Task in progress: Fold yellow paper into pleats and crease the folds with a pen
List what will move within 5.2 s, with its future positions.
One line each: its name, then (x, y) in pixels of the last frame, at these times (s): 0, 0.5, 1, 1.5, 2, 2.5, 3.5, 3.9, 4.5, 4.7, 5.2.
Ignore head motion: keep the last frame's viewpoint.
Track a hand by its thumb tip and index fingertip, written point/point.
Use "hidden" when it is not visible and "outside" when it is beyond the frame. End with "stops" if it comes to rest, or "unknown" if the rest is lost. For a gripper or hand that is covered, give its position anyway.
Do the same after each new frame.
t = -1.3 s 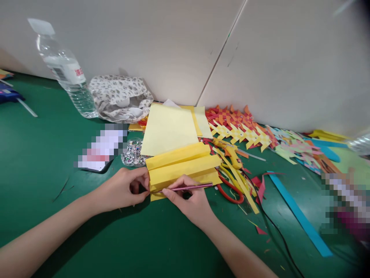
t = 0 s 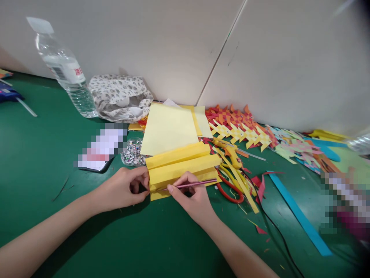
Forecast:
thin pink pen: (189, 185) (187, 188) (193, 182) (194, 181) (197, 180) (204, 178) (207, 177) (205, 179) (195, 182) (193, 182) (199, 180)
left hand: (146, 193)/(144, 189) (147, 191)/(143, 187) (148, 191)/(144, 189) (149, 191)/(145, 189) (149, 191)/(145, 189) (148, 191)/(145, 189) (140, 183)/(125, 189) (150, 188)/(153, 180) (151, 188)/(152, 181) (152, 187)/(151, 182) (151, 187)/(150, 184)
right hand: (169, 186)/(176, 191) (168, 189)/(175, 194) (173, 184)/(180, 189) (173, 183)/(181, 189) (177, 181)/(185, 187) (184, 178)/(192, 184) (188, 176)/(195, 182) (185, 179)/(192, 184) (174, 182)/(180, 186) (174, 182)/(180, 186) (181, 180)/(188, 186)

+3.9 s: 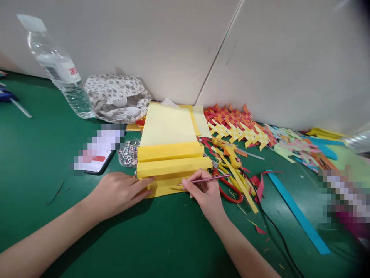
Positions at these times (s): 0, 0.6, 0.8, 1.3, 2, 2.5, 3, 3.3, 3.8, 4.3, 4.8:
thin pink pen: (203, 180) (193, 183) (191, 183) (198, 180) (211, 179) (204, 179) (205, 180) (201, 180) (199, 180) (203, 179) (212, 176)
right hand: (183, 179)/(190, 185) (173, 183)/(179, 187) (172, 184)/(178, 187) (179, 181)/(186, 187) (189, 178)/(195, 184) (184, 180)/(190, 184) (183, 180)/(190, 184) (181, 180)/(188, 186) (180, 181)/(186, 185) (184, 179)/(191, 184) (191, 176)/(197, 182)

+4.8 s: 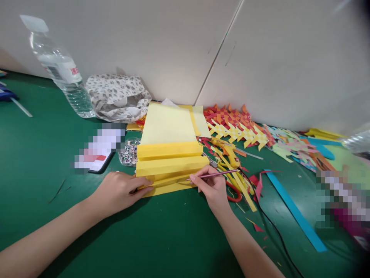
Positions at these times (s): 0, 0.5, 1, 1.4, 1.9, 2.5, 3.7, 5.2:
pleated yellow paper: (172, 168) (172, 169) (171, 168) (169, 167) (162, 168) (157, 168) stops
thin pink pen: (211, 175) (194, 179) (198, 180) (203, 182) (198, 183) (195, 183) (195, 184) (203, 181)
right hand: (190, 175)/(197, 181) (175, 180)/(182, 185) (178, 180)/(185, 185) (182, 180)/(189, 186) (177, 183)/(184, 188) (174, 182)/(180, 186) (175, 184)/(181, 187) (181, 179)/(187, 185)

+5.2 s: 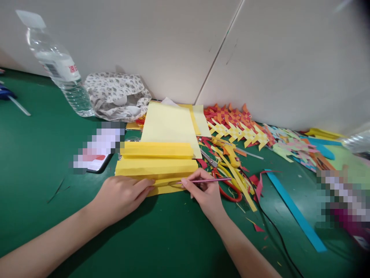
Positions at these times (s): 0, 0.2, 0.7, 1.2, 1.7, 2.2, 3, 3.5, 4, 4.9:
thin pink pen: (203, 181) (197, 182) (195, 184) (196, 183) (197, 182) (199, 181) (210, 179) (199, 183) (194, 184) (193, 184)
right hand: (181, 179)/(187, 185) (178, 181)/(184, 186) (174, 183)/(181, 188) (174, 182)/(181, 187) (176, 182)/(182, 187) (178, 180)/(185, 186) (187, 178)/(193, 182) (176, 184)/(183, 188) (173, 184)/(179, 187) (173, 183)/(180, 187)

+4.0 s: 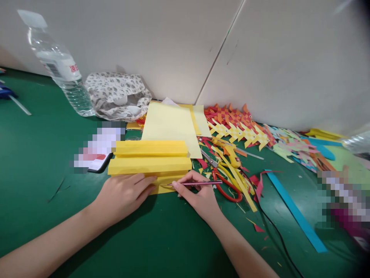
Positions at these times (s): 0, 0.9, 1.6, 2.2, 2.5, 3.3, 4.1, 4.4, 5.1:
thin pink pen: (194, 184) (193, 183) (195, 184) (211, 178) (209, 179) (220, 175) (190, 184) (200, 180) (224, 181)
left hand: (150, 185)/(152, 181) (149, 184)/(151, 184) (150, 184)/(151, 185) (149, 185)/(150, 184) (147, 183)/(148, 186) stops
right hand: (173, 184)/(180, 187) (173, 183)/(180, 187) (175, 182)/(181, 188) (190, 176)/(196, 183) (188, 177)/(193, 183) (199, 173)/(204, 180) (170, 183)/(176, 187) (179, 179)/(186, 185) (201, 176)/(202, 181)

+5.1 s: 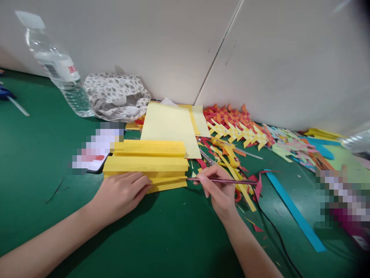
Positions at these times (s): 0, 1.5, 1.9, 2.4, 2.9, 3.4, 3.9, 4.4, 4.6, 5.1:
thin pink pen: (222, 181) (237, 185) (191, 188) (192, 190) (191, 190) (206, 185) (210, 183) (215, 180) (218, 179) (205, 185)
right hand: (199, 176)/(201, 181) (214, 176)/(213, 180) (176, 188)/(174, 189) (177, 189)/(175, 191) (175, 190)/(173, 191) (190, 183)/(189, 188) (194, 182)/(195, 185) (199, 179)/(199, 183) (202, 178)/(202, 183) (189, 184)/(188, 187)

